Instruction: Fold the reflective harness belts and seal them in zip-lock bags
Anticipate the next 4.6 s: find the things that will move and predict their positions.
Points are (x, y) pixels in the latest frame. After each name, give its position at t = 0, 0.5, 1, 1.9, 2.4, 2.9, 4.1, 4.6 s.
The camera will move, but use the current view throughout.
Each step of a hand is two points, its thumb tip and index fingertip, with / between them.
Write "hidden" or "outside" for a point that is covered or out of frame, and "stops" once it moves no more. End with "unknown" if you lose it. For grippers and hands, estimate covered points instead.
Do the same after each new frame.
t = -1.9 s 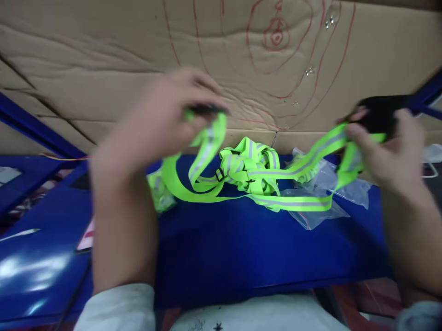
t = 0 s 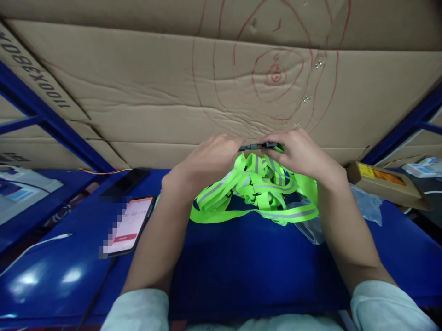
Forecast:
neon green reflective harness belt: (252, 172) (252, 170) (252, 171) (251, 161) (250, 155) (250, 151) (255, 176) (259, 165)
right hand: (266, 149)/(257, 149) (265, 147)/(258, 149) (265, 150)/(257, 150) (264, 132)/(261, 117) (273, 127)/(250, 136) (268, 109)/(275, 143) (262, 156)/(252, 141) (261, 139)/(271, 134)

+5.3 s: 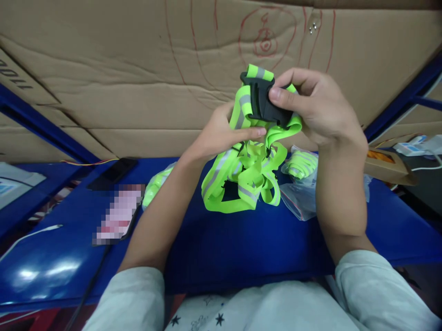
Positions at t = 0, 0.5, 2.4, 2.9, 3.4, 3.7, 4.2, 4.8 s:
neon green reflective harness belt: (252, 133) (254, 143) (243, 130) (254, 122) (243, 129) (246, 129) (248, 129) (255, 104)
left hand: (266, 139)/(260, 122) (270, 135)/(264, 106) unknown
right hand: (270, 89)/(273, 97) (302, 32)/(257, 59) (263, 124)/(245, 92) (257, 112)/(260, 89) (253, 113)/(223, 93) (259, 112)/(249, 74) (268, 86)/(248, 91) (259, 106)/(267, 75)

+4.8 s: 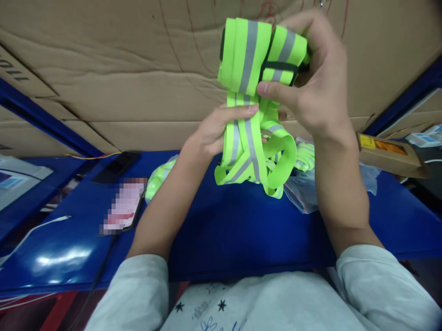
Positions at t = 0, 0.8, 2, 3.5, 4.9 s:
neon green reflective harness belt: (257, 87) (216, 74) (211, 79) (272, 122) (233, 121)
left hand: (264, 110)/(272, 103) (210, 37)/(234, 43) (224, 66)/(224, 60) unknown

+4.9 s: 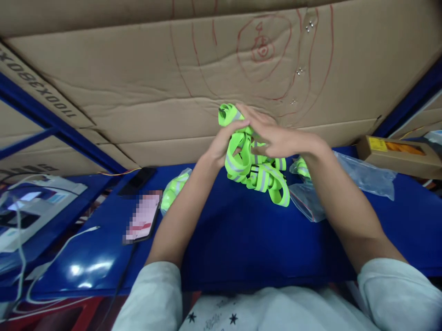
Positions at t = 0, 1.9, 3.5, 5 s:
neon green reflective harness belt: (235, 136) (225, 113) hidden (262, 190)
clear zip-lock bag: (307, 202) (307, 202) (311, 195) (275, 163)
right hand: (245, 150)/(227, 113) (227, 130)/(223, 108) (309, 198)/(309, 197) (278, 208)/(268, 204)

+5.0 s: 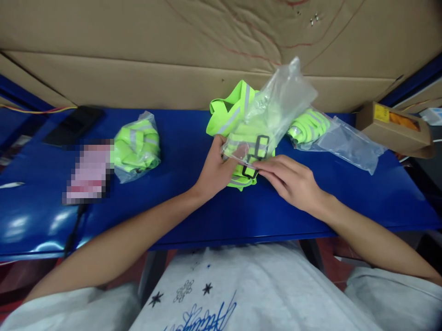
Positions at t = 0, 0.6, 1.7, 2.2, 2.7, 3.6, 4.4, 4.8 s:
neon green reflective harness belt: (249, 152) (252, 140) (251, 138) (233, 124) (215, 132) (275, 152) (247, 197) (244, 200)
clear zip-lock bag: (273, 115) (244, 93) (216, 110) (222, 116) (217, 126) (267, 163) (245, 193) (243, 194)
left hand: (247, 146)/(235, 148) (259, 156)/(251, 143) (268, 177)/(270, 157) (269, 173)/(270, 153) (265, 166)/(261, 157) (230, 157)/(227, 160) (246, 159)/(259, 168) (243, 158)/(253, 165)
right hand: (265, 174)/(254, 168) (249, 179)/(254, 169) (268, 174)/(262, 165) (272, 164)/(271, 156) (302, 138)/(261, 153) (305, 157)/(310, 157) (269, 166)/(268, 163) (270, 173)/(282, 174)

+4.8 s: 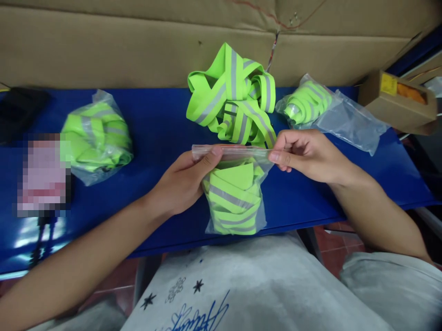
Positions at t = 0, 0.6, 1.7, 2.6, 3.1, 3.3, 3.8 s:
neon green reflective harness belt: (235, 198) (233, 204) (236, 206) (238, 208) (238, 208) (239, 210) (242, 212)
clear zip-lock bag: (235, 188) (233, 195) (237, 197) (239, 200) (239, 200) (240, 202) (242, 203)
left hand: (231, 147)/(244, 154) (230, 150)/(246, 155) (227, 149)/(246, 148) (222, 153)/(237, 142) (220, 154)/(239, 165) (219, 158)/(239, 164) (225, 160)/(242, 164)
right hand: (265, 165)/(279, 164) (268, 173)/(272, 170) (272, 172)/(275, 166) (267, 176)/(274, 174) (270, 177)/(281, 177) (270, 181)/(280, 178) (265, 181)/(274, 180)

